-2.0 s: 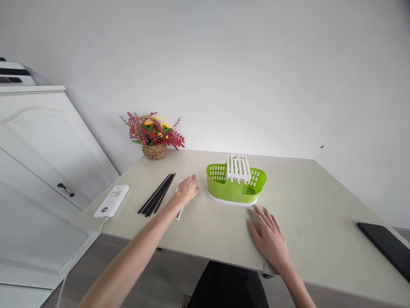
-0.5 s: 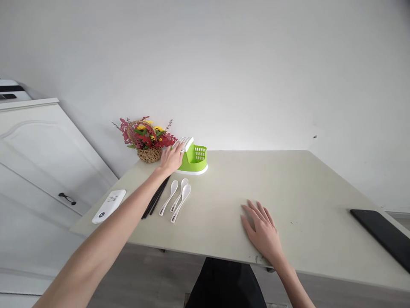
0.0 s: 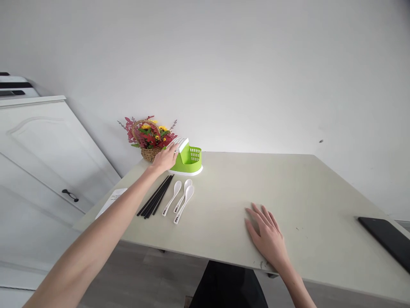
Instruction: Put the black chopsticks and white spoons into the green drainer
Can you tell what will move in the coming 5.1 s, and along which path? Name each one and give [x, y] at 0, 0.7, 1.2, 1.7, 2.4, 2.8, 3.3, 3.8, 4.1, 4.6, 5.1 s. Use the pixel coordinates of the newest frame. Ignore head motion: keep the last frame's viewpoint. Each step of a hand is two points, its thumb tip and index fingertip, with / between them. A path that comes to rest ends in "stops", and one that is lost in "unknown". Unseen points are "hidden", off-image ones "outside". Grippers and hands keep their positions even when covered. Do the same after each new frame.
pair of black chopsticks: [153, 196] [153, 196] [153, 196] [153, 196] [158, 194] [158, 192] [155, 191] [153, 193] [150, 190] [207, 194] [213, 197]
pair of black chopsticks: [156, 197] [156, 197] [156, 197] [156, 197] [160, 195] [160, 193] [157, 191] [154, 193] [151, 190] [208, 194] [215, 197]
pair of black chopsticks: [161, 197] [161, 197] [161, 197] [161, 197] [161, 195] [162, 193] [158, 190] [155, 193] [152, 190] [209, 194] [216, 197]
left hand: [177, 153]/[179, 144] [170, 179]/[172, 172] [149, 223]/[149, 218] [155, 226]/[156, 219] [152, 209]/[149, 199] [146, 213]/[150, 205] [144, 212]/[148, 206] [147, 210]/[147, 205] [147, 208]/[146, 207] [201, 209]/[201, 211] [206, 223]/[210, 207]

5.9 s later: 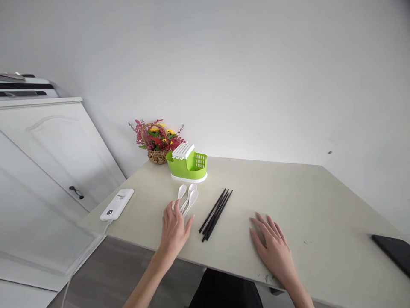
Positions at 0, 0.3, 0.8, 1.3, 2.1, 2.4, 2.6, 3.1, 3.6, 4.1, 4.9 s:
green drainer: [187, 165] [187, 165] [187, 165] [187, 165] [187, 165] [187, 165] [187, 165] [187, 165] [187, 165] [187, 165] [204, 165]
bunch of white spoons: [188, 198] [188, 198] [188, 197] [191, 197] [235, 198] [244, 205] [246, 207] [251, 211] [253, 213] [248, 221] [248, 221]
left hand: [190, 215]/[180, 202] [189, 216]/[175, 203] [186, 207]/[179, 199] [186, 206]/[184, 208] [228, 206]/[227, 213] [237, 214]/[235, 219] [239, 216]/[237, 221] [246, 221]/[243, 224] [246, 227]/[247, 223] [219, 179]/[212, 171] [211, 157]/[206, 150]

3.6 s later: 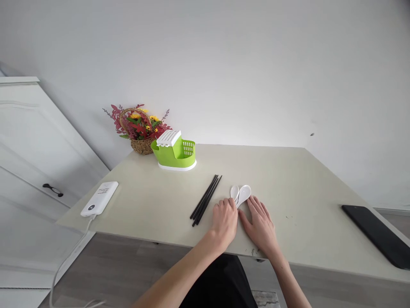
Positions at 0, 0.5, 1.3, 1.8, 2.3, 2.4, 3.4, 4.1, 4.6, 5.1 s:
green drainer: [174, 153] [174, 153] [190, 154] [232, 157] [228, 158] stops
bunch of white spoons: [239, 197] [234, 205] stops
left hand: [233, 210]/[233, 207] [205, 167]/[198, 159] [196, 144]/[192, 138] [250, 148]/[242, 142] [202, 173]/[200, 179] [200, 184]/[197, 191] [200, 197]/[198, 200] [201, 199]/[198, 203] [198, 198]/[194, 200] [200, 196]/[193, 200]
right hand: [241, 211]/[246, 196] [246, 211]/[249, 196] [250, 208]/[258, 196] [252, 208]/[257, 196] [252, 208]/[256, 196] stops

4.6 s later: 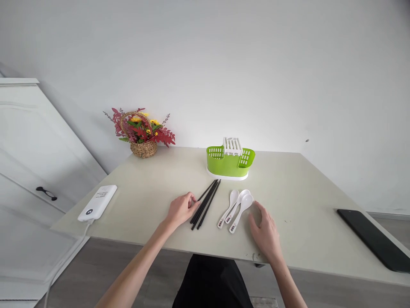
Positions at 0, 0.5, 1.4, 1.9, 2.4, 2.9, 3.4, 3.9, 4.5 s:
pair of black chopsticks: [200, 198] [202, 198] [182, 199] [180, 200] [181, 199] [181, 199] [181, 198] [182, 198] [233, 198]
left hand: [199, 201]/[194, 204] [201, 200]/[194, 203] [172, 204]/[171, 209] [174, 207]/[173, 212] [176, 208]/[176, 213] [176, 207]/[175, 216] [175, 207]/[174, 215] [175, 207]/[174, 215] [217, 210]/[212, 224]
right hand: [251, 214]/[254, 203] [252, 213]/[254, 202] [251, 213]/[253, 203] [250, 215]/[252, 204] [250, 215]/[251, 205] [250, 215]/[251, 206] [251, 216]/[252, 206] [251, 215]/[253, 205] [235, 202]/[225, 197]

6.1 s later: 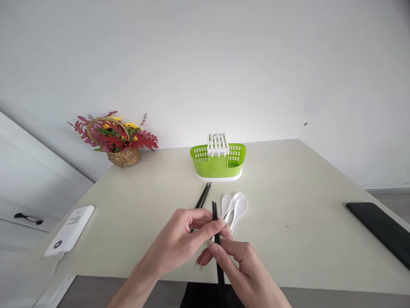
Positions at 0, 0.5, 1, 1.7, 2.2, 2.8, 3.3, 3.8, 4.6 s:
green drainer: [218, 161] [218, 161] [218, 161] [218, 162] [224, 166] stops
pair of black chopsticks: [218, 244] [165, 124] [204, 139] [209, 146] stops
pair of black chopsticks: [202, 198] [202, 198] [202, 198] [202, 198] [202, 198] [198, 213] [185, 209] [182, 204] [211, 213]
left hand: [224, 217]/[227, 236] [159, 102]/[165, 108] [208, 124]/[207, 130] [197, 154]/[195, 148] [195, 161]/[195, 159] [191, 216]/[188, 219] [172, 217]/[173, 221] [173, 210]/[174, 217] [206, 211]/[208, 211]
right hand: [209, 245]/[196, 266] [272, 231]/[267, 230] [271, 225]/[266, 229] [270, 229]/[267, 227] [270, 229]/[266, 227] [271, 230]/[268, 229] [270, 231]/[268, 231] [271, 231]/[269, 229] [222, 240]/[217, 252]

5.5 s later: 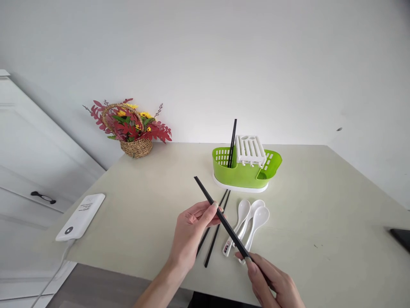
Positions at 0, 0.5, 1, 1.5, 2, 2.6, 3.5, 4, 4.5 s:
pair of black chopsticks: [224, 220] [229, 221] [205, 167] [230, 130] [231, 141] [231, 148] stops
pair of black chopsticks: [213, 229] [213, 229] [213, 229] [213, 229] [213, 229] [213, 229] [217, 195] [219, 196] [221, 197]
left hand: [217, 206]/[219, 208] [224, 207]/[225, 213] [191, 161]/[189, 162] [226, 125]/[221, 127] [231, 139]/[228, 141] [220, 205]/[213, 202] [216, 198]/[218, 198] [224, 197]/[221, 193] [228, 199]/[223, 191]

